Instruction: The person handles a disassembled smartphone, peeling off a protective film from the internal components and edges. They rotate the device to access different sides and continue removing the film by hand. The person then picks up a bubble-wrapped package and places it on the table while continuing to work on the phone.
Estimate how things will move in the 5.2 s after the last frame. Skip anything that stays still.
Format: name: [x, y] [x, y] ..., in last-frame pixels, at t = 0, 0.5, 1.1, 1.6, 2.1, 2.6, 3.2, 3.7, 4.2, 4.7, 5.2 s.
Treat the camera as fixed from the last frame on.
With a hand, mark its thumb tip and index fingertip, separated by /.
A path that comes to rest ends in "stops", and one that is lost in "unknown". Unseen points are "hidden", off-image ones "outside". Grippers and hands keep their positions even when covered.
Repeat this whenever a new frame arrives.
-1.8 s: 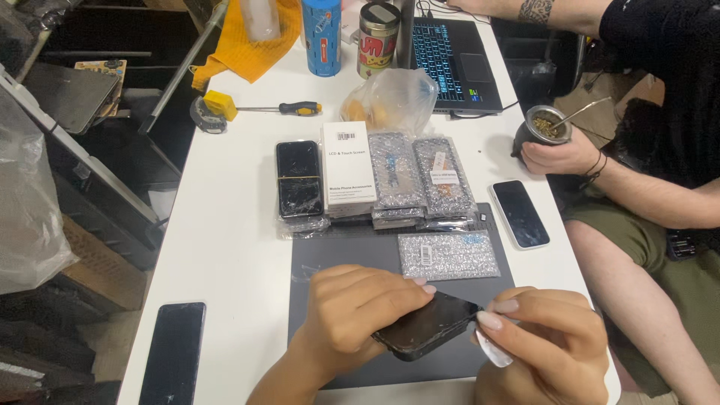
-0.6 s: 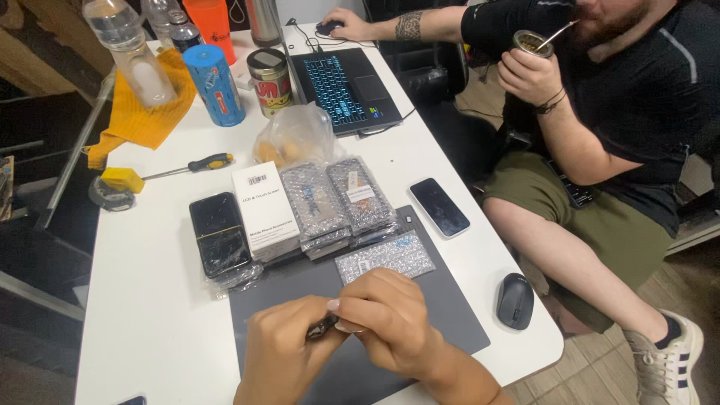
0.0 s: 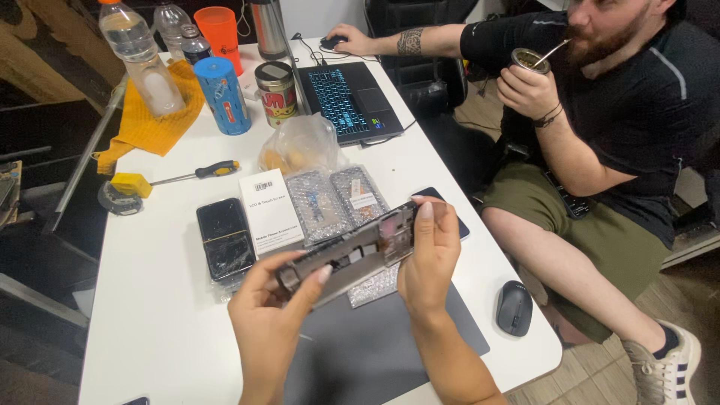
disassembled black smartphone: [349, 256] [244, 270] [261, 259] [266, 274] [283, 275] [331, 337] outside outside outside [285, 367] [318, 352]
thin metal pry pick: hidden hidden [331, 295] [334, 286] [339, 259] [380, 330] outside outside outside [363, 366] hidden
left hand: [324, 273]/[303, 256] [226, 250]/[254, 247] [241, 241]/[270, 248] [278, 256]/[280, 239] [295, 257]/[301, 243] [340, 312]/[353, 299] outside outside outside [271, 358]/[297, 363] [310, 326]/[310, 321]
right hand: [429, 208]/[418, 203] [325, 289]/[324, 279] [316, 297]/[313, 310] [317, 291]/[341, 304] [328, 262]/[340, 281] [379, 332]/[379, 348] outside outside outside [358, 370]/[358, 378] [364, 338]/[369, 359]

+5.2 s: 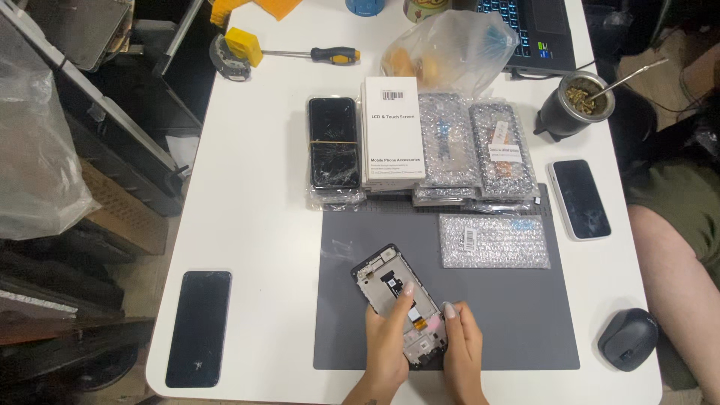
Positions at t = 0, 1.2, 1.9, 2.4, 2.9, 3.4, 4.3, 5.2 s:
disassembled black smartphone: [401, 306] [463, 323] [481, 318] [484, 324] [530, 356] [479, 327] [505, 345] [485, 334]
thin metal pry pick: hidden [544, 331] [591, 278] [587, 331] [677, 264] [572, 338] [691, 271] [581, 345]
left hand: [409, 284]/[403, 273] [490, 268]/[467, 290] [519, 299]/[504, 271] [516, 309]/[495, 301] [560, 389]/[517, 365] [511, 314]/[496, 290] [545, 355]/[531, 318] [518, 314]/[507, 293]
right hand: [450, 309]/[448, 332] [531, 332]/[513, 355] [587, 269]/[572, 308] [575, 332]/[550, 353] [669, 252]/[644, 289] [558, 338]/[547, 354] [678, 265]/[661, 302] [569, 349]/[553, 363]

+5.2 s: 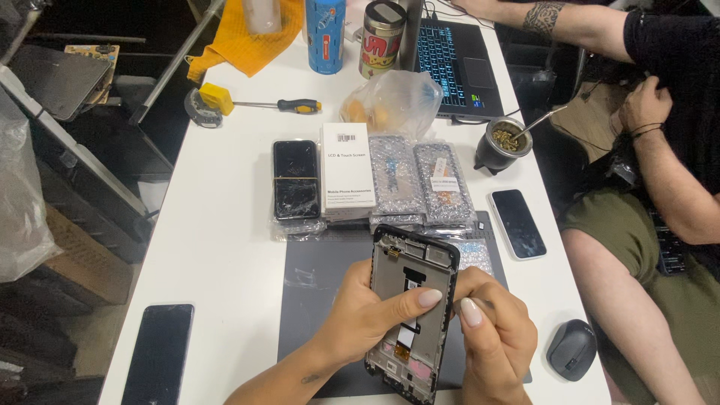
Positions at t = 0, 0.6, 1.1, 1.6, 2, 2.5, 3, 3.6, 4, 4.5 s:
disassembled black smartphone: [412, 314] [456, 353] [422, 319] [429, 322] [432, 319] [447, 325] [435, 318] [429, 322] [425, 321] [422, 319]
thin metal pry pick: [479, 308] [548, 238] [617, 276] [533, 304] [527, 315] [578, 298] [521, 334] [512, 343] [509, 346] [506, 349]
left hand: [434, 291]/[430, 280] [485, 370]/[465, 343] [450, 308]/[430, 303] [455, 326]/[442, 304] [458, 327]/[427, 318] [462, 328]/[409, 328] [411, 294]/[410, 304] [410, 299]/[409, 304] [407, 300]/[408, 303] [402, 293]/[407, 303]
right hand: [467, 309]/[464, 330] [539, 230]/[529, 262] [628, 275]/[581, 305] [524, 309]/[500, 323] [516, 316]/[495, 334] [563, 294]/[538, 294] [520, 322]/[530, 320] [522, 329]/[520, 327] [521, 334]/[517, 335] [523, 335]/[509, 341]

